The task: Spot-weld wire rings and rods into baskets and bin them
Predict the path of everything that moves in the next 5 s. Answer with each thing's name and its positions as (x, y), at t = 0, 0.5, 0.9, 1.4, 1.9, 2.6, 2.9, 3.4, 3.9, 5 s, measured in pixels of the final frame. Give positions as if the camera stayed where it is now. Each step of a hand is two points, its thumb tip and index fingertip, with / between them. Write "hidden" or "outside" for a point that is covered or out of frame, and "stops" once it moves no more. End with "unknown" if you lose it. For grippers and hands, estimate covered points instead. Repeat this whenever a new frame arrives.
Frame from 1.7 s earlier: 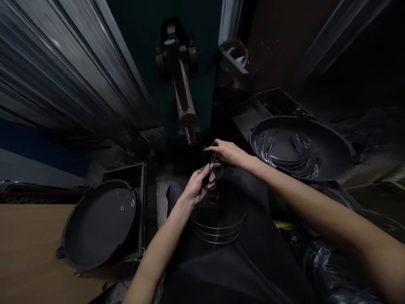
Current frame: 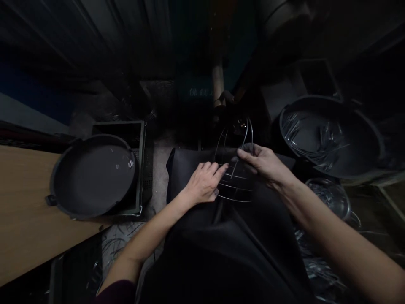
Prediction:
round wire basket with hoop handles: (234, 167) (230, 134) (230, 120) (229, 116) (226, 116) (229, 117) (224, 117) (222, 117) (223, 116) (252, 155)
left hand: (214, 187)/(227, 164) (219, 145)/(218, 127) (220, 133)/(217, 110) (220, 129)/(218, 103) unknown
right hand: (235, 149)/(240, 153) (241, 89)/(242, 99) (247, 71)/(246, 86) (247, 70)/(249, 83) (235, 73)/(243, 81) (242, 69)/(252, 76) (239, 68)/(249, 73) (234, 71)/(243, 77) (234, 70)/(242, 76) (298, 154)/(283, 141)

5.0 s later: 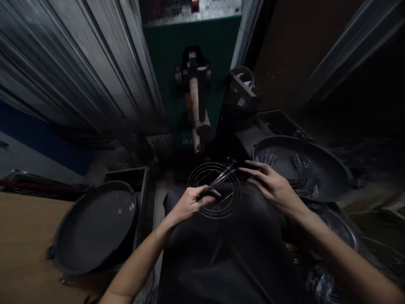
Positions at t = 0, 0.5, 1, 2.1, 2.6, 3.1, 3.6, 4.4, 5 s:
round wire basket with hoop handles: (215, 187) (216, 224) (219, 259) (224, 257) (225, 248) (225, 242) (223, 245) (223, 255) (229, 285)
left hand: (212, 193)/(216, 198) (196, 204)/(201, 205) (223, 205)/(232, 209) (198, 280)/(206, 265) (213, 194)/(217, 193) (210, 186)/(210, 195) (204, 186)/(207, 179) (200, 181)/(204, 177) (207, 196)/(209, 193)
right hand: (243, 184)/(234, 176) (260, 214)/(241, 204) (250, 217)/(247, 219) (229, 203)/(226, 188) (255, 211)/(249, 207) (253, 207)/(249, 201) (240, 191)/(229, 178) (226, 183)/(214, 173) (228, 198)/(219, 190)

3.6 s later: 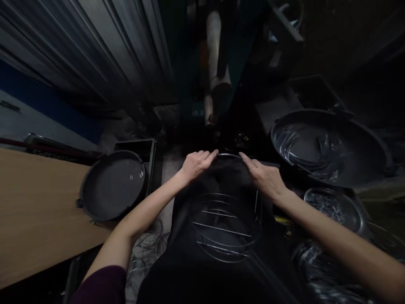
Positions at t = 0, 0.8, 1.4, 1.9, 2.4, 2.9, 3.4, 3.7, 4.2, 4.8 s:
round wire basket with hoop handles: (225, 215) (224, 222) (225, 245) (224, 230) (221, 204) (219, 199) (218, 192) (217, 192) (214, 189) (226, 192)
left hand: (211, 161)/(216, 154) (208, 156)/(212, 151) (213, 171)/(216, 168) (209, 155)/(212, 152) (205, 130)/(205, 129) (201, 130)/(206, 127) (200, 130)/(201, 129) (201, 130)/(202, 129) (198, 129)/(199, 129) (173, 182)/(180, 188)
right hand: (251, 168)/(240, 155) (236, 159)/(224, 148) (235, 175)/(226, 166) (235, 159)/(222, 149) (228, 132)/(221, 125) (225, 129)/(222, 128) (226, 129)/(224, 129) (226, 127)/(227, 131) (224, 126)/(225, 132) (269, 140)/(265, 144)

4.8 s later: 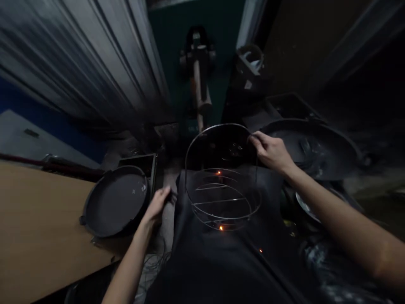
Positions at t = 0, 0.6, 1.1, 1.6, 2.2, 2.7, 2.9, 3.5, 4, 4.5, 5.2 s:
round wire basket with hoop handles: (222, 187) (209, 167) (218, 154) (203, 153) (194, 151) (192, 147) (192, 148) (193, 147) (191, 149) (206, 160) (204, 163)
short metal rod: hidden hidden hidden (238, 149) (209, 140) (208, 136) (208, 136) (207, 134) (208, 136) hidden hidden
left hand: (177, 182)/(182, 188) (180, 162)/(188, 165) (190, 152)/(196, 152) (181, 153)/(185, 150) (175, 150)/(178, 148) (175, 145)/(180, 145) (175, 144)/(180, 144) (174, 143)/(178, 141) (174, 147)/(179, 146) (179, 169)/(182, 166) (181, 156)/(186, 162)
right hand: (250, 141)/(249, 145) (304, 191)/(299, 186) (324, 206)/(320, 204) (239, 147)/(239, 151) (210, 141)/(213, 143) (208, 138)/(213, 138) (208, 137)/(213, 138) (213, 140)/(217, 141) (206, 155)/(207, 158) (210, 161)/(212, 167) (312, 191)/(310, 191)

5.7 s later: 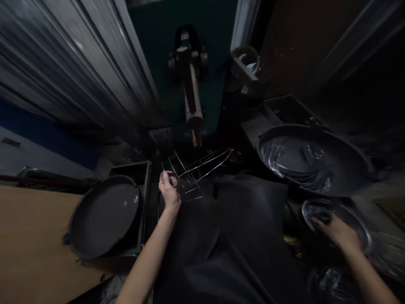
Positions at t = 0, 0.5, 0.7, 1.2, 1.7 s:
round wire basket with hoop handles: (191, 174) (190, 172) (185, 170) (179, 170) (176, 167)
short metal rod: hidden hidden (311, 199) (206, 157) (197, 152)
left hand: (165, 170)/(171, 174) (166, 167)/(172, 172) (164, 167)/(170, 171) (155, 168)/(164, 172) (155, 165)/(164, 169)

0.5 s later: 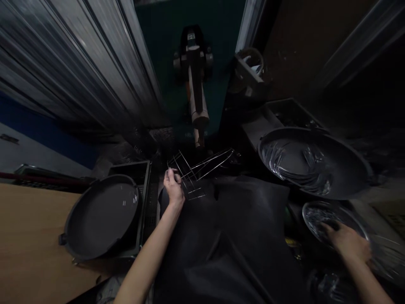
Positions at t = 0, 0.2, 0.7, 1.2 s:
round wire basket with hoop handles: (193, 173) (188, 171) (182, 170) (179, 167)
short metal rod: hidden (313, 204) (210, 158) (201, 153)
left hand: (169, 167)/(175, 172) (167, 167)/(173, 171) (158, 168)/(167, 172) (158, 164)/(166, 169)

